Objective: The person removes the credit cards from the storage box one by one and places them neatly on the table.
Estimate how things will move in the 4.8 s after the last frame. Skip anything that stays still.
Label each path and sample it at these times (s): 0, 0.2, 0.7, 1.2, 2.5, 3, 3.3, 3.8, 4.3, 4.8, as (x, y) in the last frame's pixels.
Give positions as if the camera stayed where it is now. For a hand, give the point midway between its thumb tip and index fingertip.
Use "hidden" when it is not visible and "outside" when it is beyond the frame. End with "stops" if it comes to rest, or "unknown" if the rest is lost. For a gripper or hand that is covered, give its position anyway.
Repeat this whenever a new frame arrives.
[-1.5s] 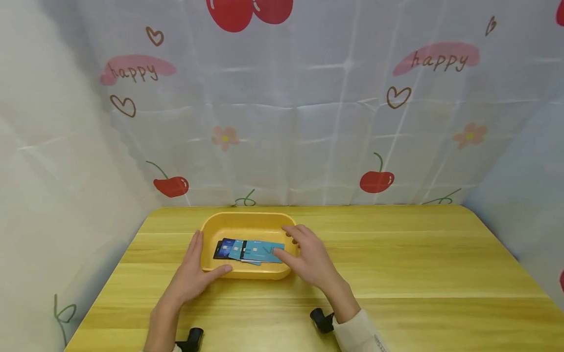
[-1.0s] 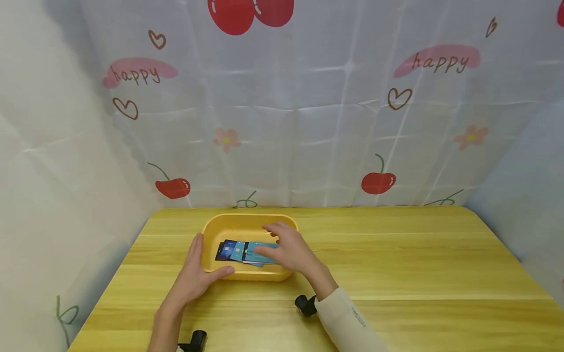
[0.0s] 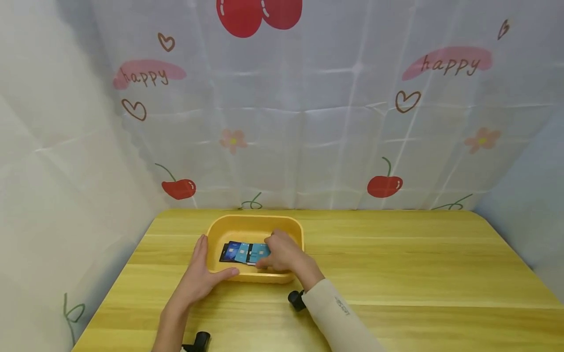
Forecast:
light blue VIP card: (261, 253) (261, 253) (259, 255) (259, 253) (289, 244) (303, 247) (308, 251) (318, 254) stops
right hand: (262, 257) (263, 258) (263, 260) (261, 255) (284, 245) (299, 249) (305, 251) (316, 255) (319, 259) (320, 257)

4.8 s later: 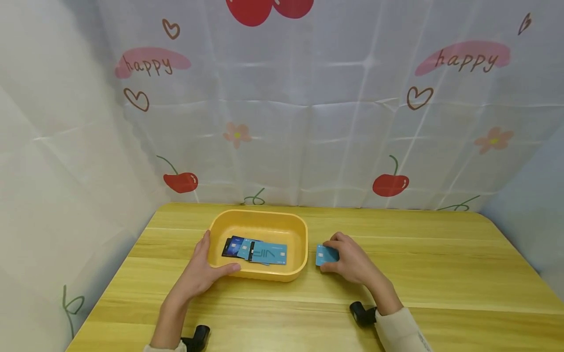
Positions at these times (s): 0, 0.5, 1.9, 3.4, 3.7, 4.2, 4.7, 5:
right hand: (324, 256) (323, 260) (325, 248) (279, 245) (270, 246) (263, 245) (258, 248) (257, 249)

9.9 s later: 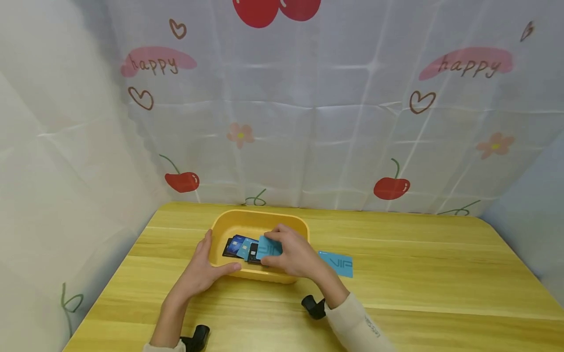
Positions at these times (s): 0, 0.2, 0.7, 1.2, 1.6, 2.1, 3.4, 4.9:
light blue VIP card: (271, 248) (276, 250) (289, 249) (297, 252) (306, 255) (319, 258) (356, 263) (366, 266)
right hand: (265, 247) (269, 250) (283, 249) (291, 252) (299, 255) (312, 260) (349, 264) (357, 269)

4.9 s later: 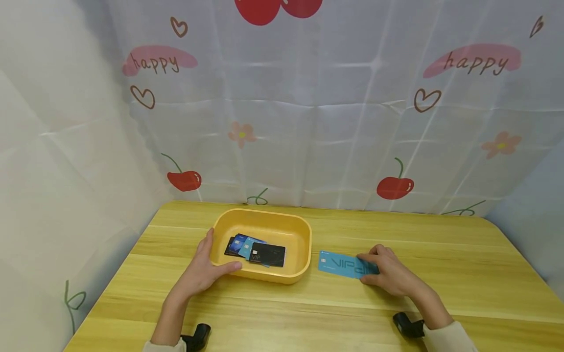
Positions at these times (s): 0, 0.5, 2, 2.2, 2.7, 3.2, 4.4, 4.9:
right hand: (360, 269) (361, 268) (358, 255) (355, 253) (338, 250) (317, 248) (275, 250) (270, 251)

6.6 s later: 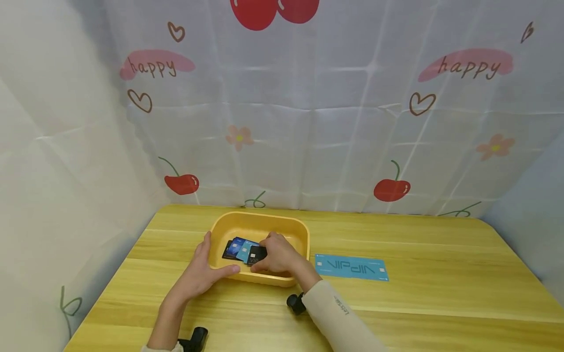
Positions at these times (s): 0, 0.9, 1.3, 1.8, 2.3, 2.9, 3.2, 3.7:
black credit card: (259, 255) (258, 255) (258, 253) (259, 250) (259, 249) (270, 250) (282, 253) (292, 254)
right hand: (256, 258) (258, 257) (259, 254) (257, 251) (257, 251) (267, 253) (278, 255) (288, 256)

